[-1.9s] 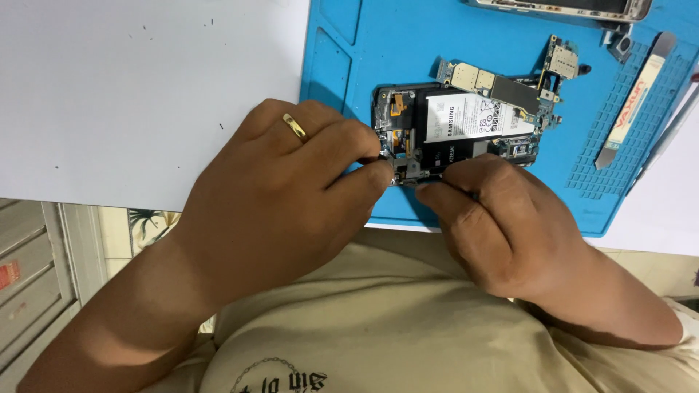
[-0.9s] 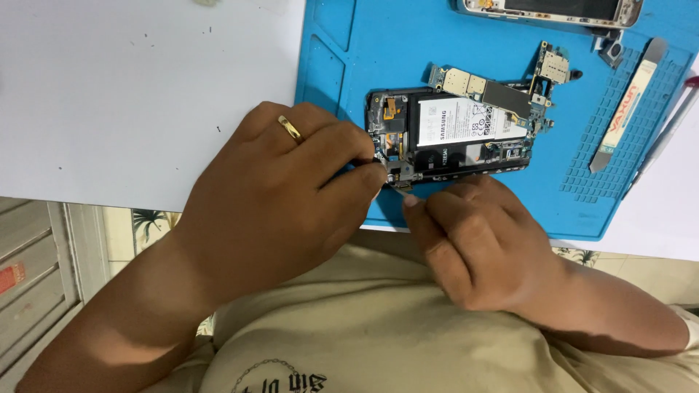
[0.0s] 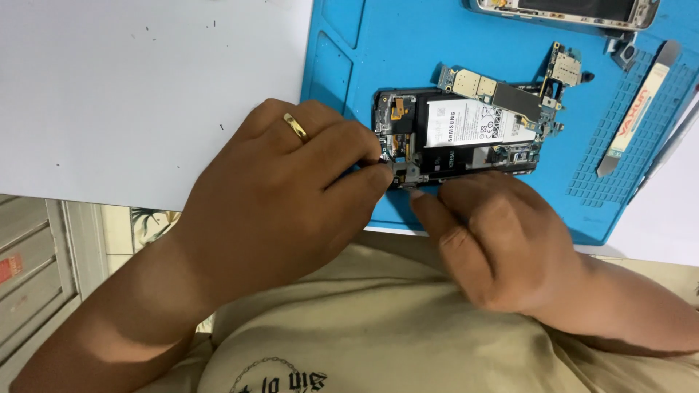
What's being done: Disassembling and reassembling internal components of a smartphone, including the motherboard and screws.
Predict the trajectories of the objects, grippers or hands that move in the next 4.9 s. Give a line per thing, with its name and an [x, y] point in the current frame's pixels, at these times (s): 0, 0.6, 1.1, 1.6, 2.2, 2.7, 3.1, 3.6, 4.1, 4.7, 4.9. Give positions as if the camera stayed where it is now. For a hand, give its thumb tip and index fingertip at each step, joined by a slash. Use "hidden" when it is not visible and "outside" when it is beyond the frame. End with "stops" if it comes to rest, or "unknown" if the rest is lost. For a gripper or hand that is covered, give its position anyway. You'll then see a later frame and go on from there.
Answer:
phone chassis with Samsung battery: [457, 136] [454, 137] [457, 139] [459, 136] [459, 134] [459, 134] [460, 133] [461, 135] [467, 135] [483, 140] [491, 141]
left hand: [370, 161]/[371, 173] [367, 155]/[365, 183] [379, 162]/[367, 181] [379, 161]/[363, 185] [378, 160]/[365, 181] [379, 164]/[373, 178] [381, 163]/[371, 176] [379, 161]/[367, 180] [381, 166]/[379, 183] [404, 199]/[403, 178] [419, 198]/[418, 178]
right hand: [428, 218]/[442, 201] [410, 217]/[409, 211] [461, 188]/[437, 189] [445, 183]/[430, 177] [454, 180]/[428, 169] [455, 177]/[432, 167] [459, 180]/[432, 169] [462, 180]/[430, 167] [466, 174]/[438, 165] [621, 136]/[619, 119] [558, 151]/[605, 93]

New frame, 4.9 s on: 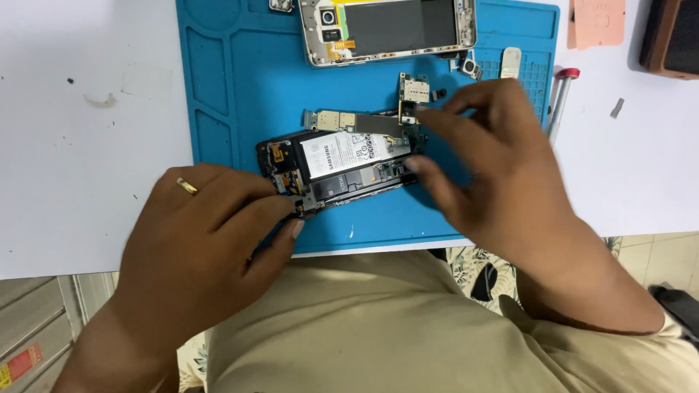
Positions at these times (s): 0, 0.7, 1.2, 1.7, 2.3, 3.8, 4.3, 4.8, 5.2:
L-shaped motherboard: [387, 124] [381, 184] [380, 172] [395, 174] [410, 160] [408, 158] [405, 162] [401, 173] [411, 184]
square rear camera module: [470, 67] [470, 67] [470, 67] [483, 66] [456, 145] [421, 146] [416, 148] [419, 169] [427, 183]
left hand: [296, 223]/[287, 207] [322, 192]/[303, 100] [367, 194]/[339, 112] [373, 196]/[373, 139] [398, 189]/[404, 154] [412, 191]/[409, 165] [412, 199]/[395, 156] [403, 185]/[397, 184] [402, 195]/[397, 189]
right hand: [410, 161]/[422, 110] [438, 228]/[433, 192] [490, 82]/[506, 44] [492, 77]/[496, 61] [473, 148]/[471, 139] [426, 159]/[425, 147] [425, 166]/[425, 146] [447, 195]/[420, 185] [437, 206]/[425, 201]

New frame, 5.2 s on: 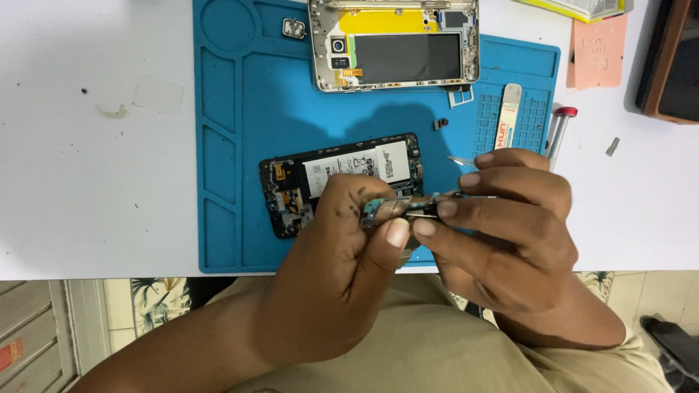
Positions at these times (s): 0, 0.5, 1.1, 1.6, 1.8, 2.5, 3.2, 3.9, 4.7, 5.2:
L-shaped motherboard: [406, 210] [421, 231] [422, 234] [444, 246] [456, 249] [479, 268] [472, 254] [488, 279] [428, 217] [381, 199]
left hand: [396, 224]/[393, 216] [404, 255]/[418, 229] [411, 256]/[404, 219] [427, 262]/[431, 235] [422, 266]/[448, 237] [419, 265]/[460, 261] [422, 267]/[446, 242] [436, 283]/[468, 277] [412, 229]/[423, 214] [368, 174]/[355, 155]
right hand: [430, 235]/[418, 231] [443, 237]/[464, 232] [441, 238]/[455, 211] [457, 244]/[475, 223] [457, 251]/[477, 222] [463, 275]/[458, 249] [468, 258]/[467, 234] [459, 280]/[472, 256] [458, 224]/[460, 196] [500, 130]/[503, 117]

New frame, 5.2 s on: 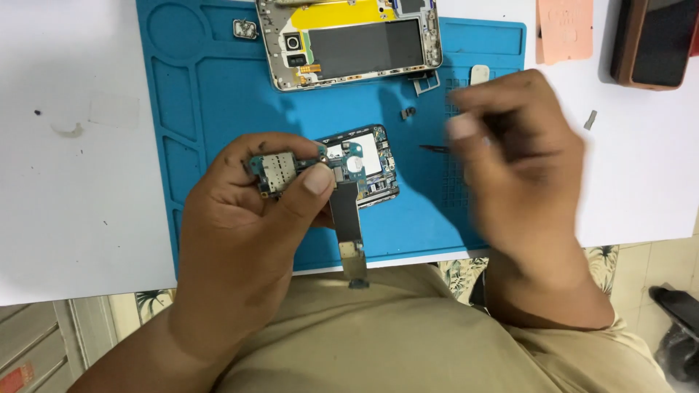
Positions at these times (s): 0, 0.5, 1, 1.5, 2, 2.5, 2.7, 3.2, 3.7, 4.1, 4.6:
L-shaped motherboard: [341, 196] [351, 216] [355, 229] [381, 106] [357, 117] [364, 125] [369, 130] [368, 135] stops
square rear camera module: hidden hidden hidden [380, 104] [358, 117] [365, 127] [367, 132] [366, 137] [365, 141] stops
small black front camera module: [408, 112] [426, 135] [451, 168] [471, 93] [424, 113] [407, 138] [401, 142] [399, 147] [397, 151] stops
left hand: [321, 173]/[312, 154] [343, 213]/[341, 177] [351, 195]/[361, 178] [397, 132]/[401, 56] [364, 127]/[388, 68] [365, 132]/[396, 70] [368, 147]/[392, 81] [368, 160]/[391, 85] [366, 158]/[390, 103] [371, 166]/[395, 108] [369, 167]/[394, 112]
right hand: [459, 116]/[461, 102] [417, 120]/[407, 107] [457, 165]/[458, 149] [476, 104]/[478, 79] [437, 126]/[439, 100] [423, 147]/[425, 130] [412, 152]/[423, 132] [410, 159]/[421, 133] [405, 165]/[421, 138] stops

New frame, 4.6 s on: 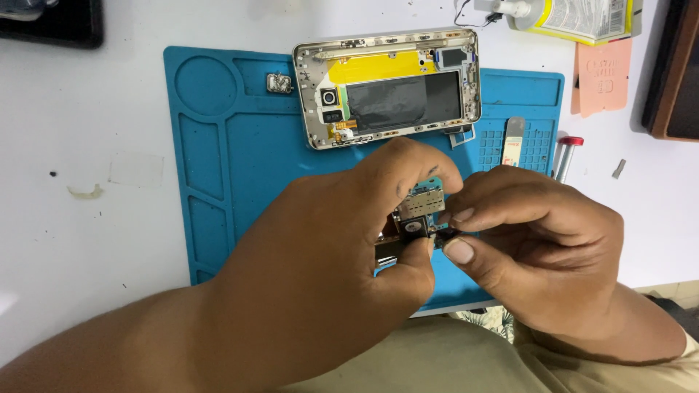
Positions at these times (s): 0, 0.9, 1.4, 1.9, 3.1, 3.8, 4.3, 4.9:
L-shaped motherboard: [416, 224] [436, 228] [457, 242] [488, 262] [418, 210] [411, 170] [418, 194] [477, 145]
square rear camera module: [413, 227] [437, 234] hidden hidden [414, 215] [385, 161] hidden hidden
small black front camera module: [446, 235] hidden hidden hidden [464, 215] [424, 130] [410, 148] hidden
left hand: [419, 255]/[446, 195] [433, 252]/[467, 204] [433, 248]/[476, 248] outside/[511, 302] [440, 227]/[428, 199] [430, 178]/[380, 127] [423, 186]/[387, 93] [452, 171]/[429, 80]
right hand: [453, 244]/[467, 223] [466, 229]/[488, 215] [473, 254]/[546, 208] [592, 291]/[594, 243] [456, 242]/[473, 205] [415, 242]/[427, 237] [425, 233]/[436, 237] [526, 216]/[506, 198]

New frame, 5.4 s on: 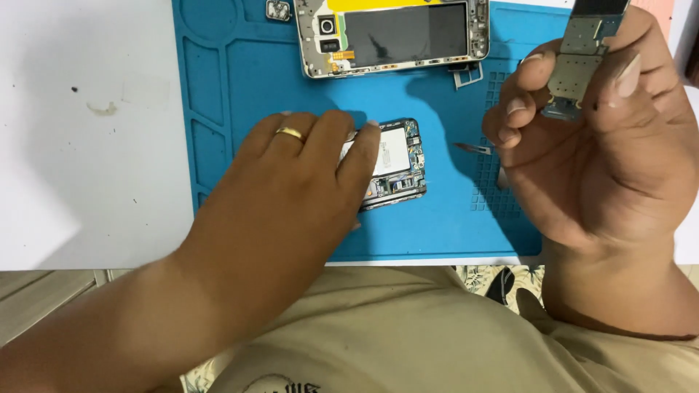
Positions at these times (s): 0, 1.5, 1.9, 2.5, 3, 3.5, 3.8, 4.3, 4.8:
phone chassis with Samsung battery: [366, 166] [356, 163] [356, 171] [320, 179] [436, 6] [479, 39] [491, 22] [493, 44] [494, 42]
L-shaped motherboard: [595, 16] [415, 46] [412, 43] outside outside outside outside [652, 65] [643, 51]
left hand: [342, 197]/[373, 131] [317, 210]/[295, 154] [365, 200]/[341, 160] [291, 201]/[287, 135] [401, 21]/outside [412, 73]/outside [435, 124]/outside [427, 151]/[420, 122] [424, 142]/[432, 107]
right hand: [614, 75]/[598, 50] [427, 142]/[422, 114] [425, 144]/[421, 117] [543, 92]/[539, 83] [585, 51]/[604, 25] [539, 63]/[564, 54] [531, 72]/[564, 63] [490, 110]/[511, 100] [495, 117]/[524, 111]

